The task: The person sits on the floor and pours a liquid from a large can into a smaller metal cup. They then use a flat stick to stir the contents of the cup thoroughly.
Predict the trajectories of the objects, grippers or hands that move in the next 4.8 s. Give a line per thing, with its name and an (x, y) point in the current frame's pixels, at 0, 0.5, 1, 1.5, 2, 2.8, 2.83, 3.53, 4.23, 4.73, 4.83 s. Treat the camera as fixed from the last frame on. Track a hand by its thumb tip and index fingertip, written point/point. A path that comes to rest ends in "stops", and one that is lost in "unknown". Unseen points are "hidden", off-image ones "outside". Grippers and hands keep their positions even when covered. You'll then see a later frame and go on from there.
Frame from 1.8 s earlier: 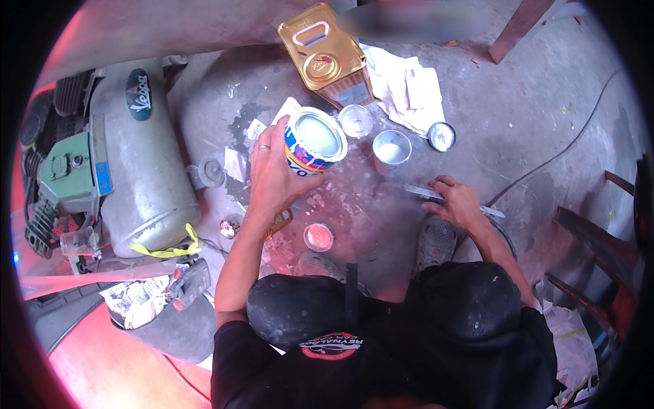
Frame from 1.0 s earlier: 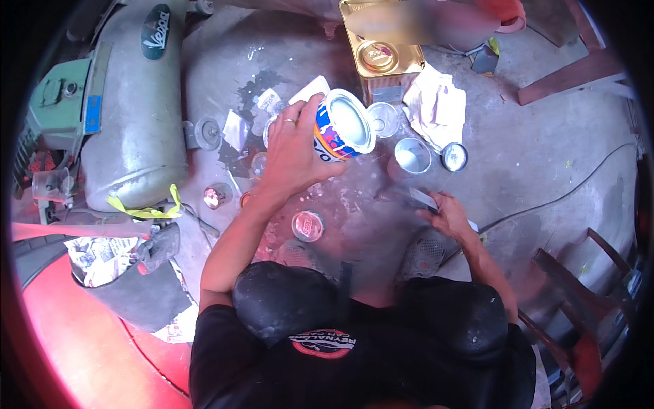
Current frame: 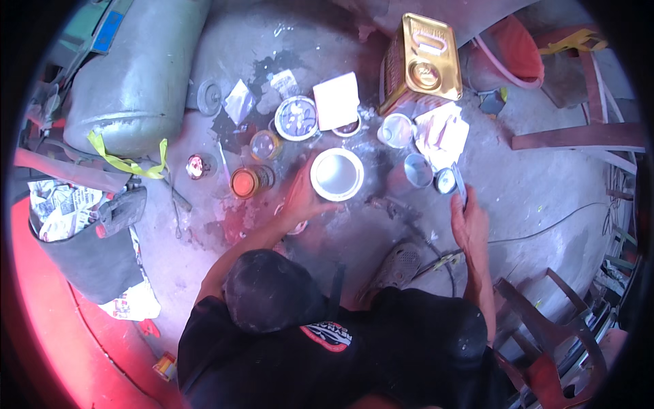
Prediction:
yellow and blue paint can: (336, 176) (340, 175) (328, 178) (293, 130) (324, 161) (363, 215) (366, 219) (419, 245) (421, 242) (439, 247) (433, 251)
long flat stirring stick: (462, 192) (428, 61) stops
clear plastic mixing cup: (395, 131) (395, 131) (389, 132) (388, 170) (381, 189) (367, 185) (368, 184) (367, 184) (358, 191) (374, 197) (377, 199)
left hand: (340, 206)/(317, 154) (344, 200)/(315, 149) (322, 206)/(308, 142) (275, 161)/(310, 79) (269, 221)/(368, 74) (260, 286)/(454, 121) (258, 288)/(463, 124) (278, 315)/(523, 169) (283, 299)/(514, 179) (324, 289)/(516, 191) (319, 292)/(508, 195)
right hand: (454, 191)/(459, 188) (397, 46)/(402, 34) (386, 151)/(395, 113) (376, 192)/(400, 134) (355, 215)/(405, 132) (341, 220)/(389, 143) (342, 220)/(390, 143) (344, 217)/(390, 149) (335, 228)/(371, 151) (343, 219)/(386, 162) (343, 219)/(387, 161)

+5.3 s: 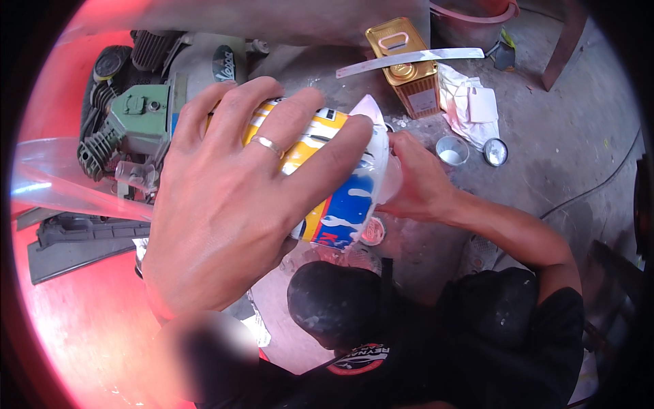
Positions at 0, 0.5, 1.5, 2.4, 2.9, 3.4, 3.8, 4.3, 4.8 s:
yellow and blue paint can: (322, 174) (317, 178) (317, 180) (332, 175) (321, 186) (298, 212) (307, 220) (346, 209) (365, 187)
clear plastic mixing cup: (390, 179) hidden hidden (378, 180) (375, 195) (374, 204) (375, 201) (412, 176) (408, 159)
left hand: (283, 205)/(348, 129) (299, 203)/(358, 132) (294, 189)/(358, 132) (286, 206)/(352, 121) (294, 232)/(312, 123) (289, 206)/(321, 181) (280, 207)/(325, 182) (363, 232)/(352, 184) (387, 201)/(356, 176)
right hand: (362, 206)/(375, 146) (362, 207)/(370, 144) (366, 212)/(368, 147) (362, 211)/(367, 146) (367, 224)/(361, 163) (373, 234)/(363, 177) (376, 232)/(367, 174) (417, 194)/(409, 151) (416, 174)/(405, 139)

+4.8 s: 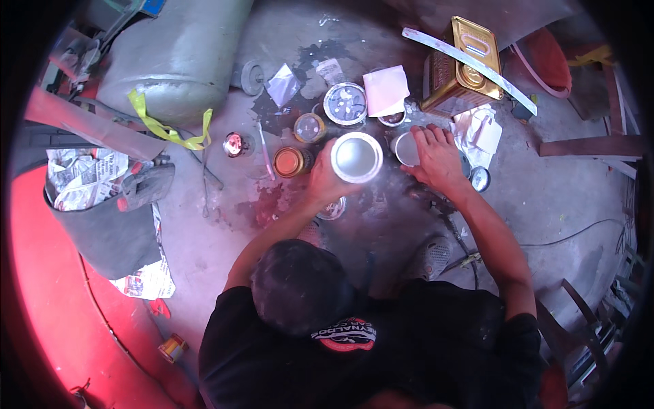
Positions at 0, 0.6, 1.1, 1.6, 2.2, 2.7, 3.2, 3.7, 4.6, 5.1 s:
yellow and blue paint can: (357, 160) (343, 150) stops
clear plastic mixing cup: (408, 149) (401, 154) (401, 155) (407, 168) (413, 186) (413, 190) (414, 191) (416, 190) (407, 180) (411, 148)
spray gun with metal cup: (463, 167) (463, 167) (449, 173) (455, 182) (456, 189) (459, 186) (461, 187) (465, 185) (448, 151) (442, 155)
left hand: (364, 180)/(340, 139) (352, 231)/(351, 198) (409, 175)/(384, 140) (408, 188)/(398, 157) (414, 203)/(411, 167) (416, 204)/(416, 168) (417, 204)/(416, 168) (421, 201)/(420, 167) (396, 204)/(399, 156) (408, 176)/(395, 126)
right hand: (408, 167)/(415, 128) (400, 172)/(421, 126) (437, 223)/(442, 215) (436, 218)/(440, 204) (474, 233)/(469, 203) (485, 230)/(478, 199) (489, 226)/(483, 196) (493, 227)/(489, 194) (435, 198)/(436, 186) (460, 208)/(467, 194)

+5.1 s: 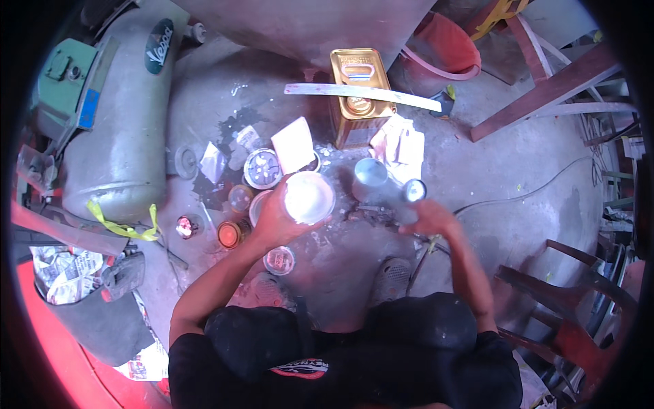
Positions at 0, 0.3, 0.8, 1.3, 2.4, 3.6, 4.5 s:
long flat stirring stick: (363, 93) (367, 90) (414, 87) (372, 187) (370, 204) (367, 193) (369, 178)
clear plastic mixing cup: (309, 198) (317, 206) (314, 206) (322, 206) (331, 214) (320, 210) (323, 209)
left hand: (326, 219)/(305, 177) (332, 229)/(312, 186) (327, 234)/(303, 187) (339, 225)/(317, 182) (342, 231)/(323, 192) (336, 224)/(316, 185) (338, 223)/(318, 186)
right hand: (402, 227)/(407, 210) (363, 93)/(367, 79) (426, 67)/(421, 67) (331, 208)/(328, 202) (332, 220)/(329, 211) (327, 220)/(322, 212) (329, 209)/(326, 200)

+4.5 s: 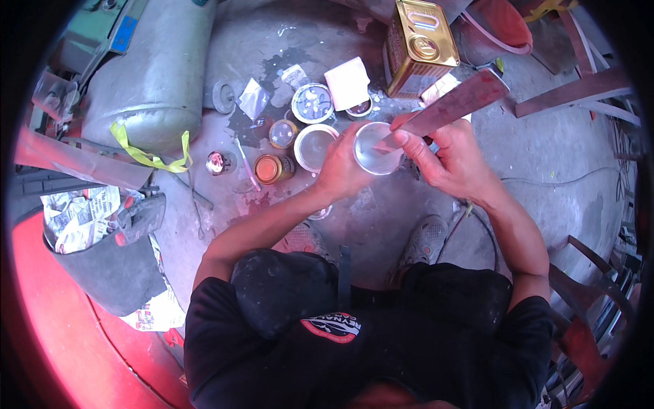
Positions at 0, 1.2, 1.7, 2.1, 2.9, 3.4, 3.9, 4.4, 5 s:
long flat stirring stick: (445, 110) (379, 111) (415, 170) (405, 171) (416, 160) (417, 144) (398, 170) stops
clear plastic mixing cup: (377, 148) (370, 181) (383, 198) (375, 191) (378, 187) (380, 184) (376, 188) stops
pale pink square of paper: (347, 84) (347, 84) (347, 84) (347, 84) (347, 84) (347, 84) (347, 84) (348, 82) (328, 77)
left hand: (392, 164)/(374, 125) (379, 194)/(375, 156) (381, 208)/(380, 179) (371, 200)/(366, 172) (376, 199)/(372, 169) (374, 197)/(370, 171) (374, 201)/(368, 170) (339, 99)/(323, 79) (319, 83)/(313, 63)
right hand: (401, 136)/(395, 129) (381, 153)/(383, 149) (398, 185)/(394, 178) (386, 179)/(382, 173) (394, 168)/(392, 168) (400, 153)/(399, 152) (382, 182)/(380, 174) (375, 180)/(376, 177) (376, 180)/(376, 177)

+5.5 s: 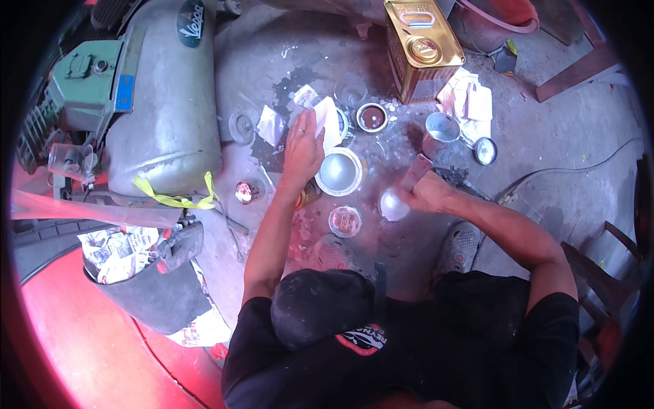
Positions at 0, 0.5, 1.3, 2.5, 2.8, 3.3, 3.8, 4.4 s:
long flat stirring stick: (413, 176) (414, 178) (438, 189) (443, 173) (451, 156) (353, 120) (250, 127) (241, 151)
clear plastic mixing cup: (394, 204) (394, 204) (394, 204) (399, 208) (400, 209) (392, 205) (331, 181) (304, 193)
empty clear plastic cup: (350, 93) (350, 93) (385, 121) (389, 156) stops
left hand: (323, 133)/(309, 111) (320, 89)/(296, 66) (383, 142)/(382, 95) (407, 228)/(399, 184) (405, 229)/(402, 185) (401, 227)/(397, 177) (354, 198)/(325, 153) (327, 202)/(291, 167)
right hand: (397, 193)/(411, 193) (399, 194)/(407, 191) (423, 207)/(422, 200) (408, 198)/(409, 189) (412, 187)/(418, 176) (452, 167)/(455, 153) (444, 179)/(446, 178) (464, 199)/(480, 193)

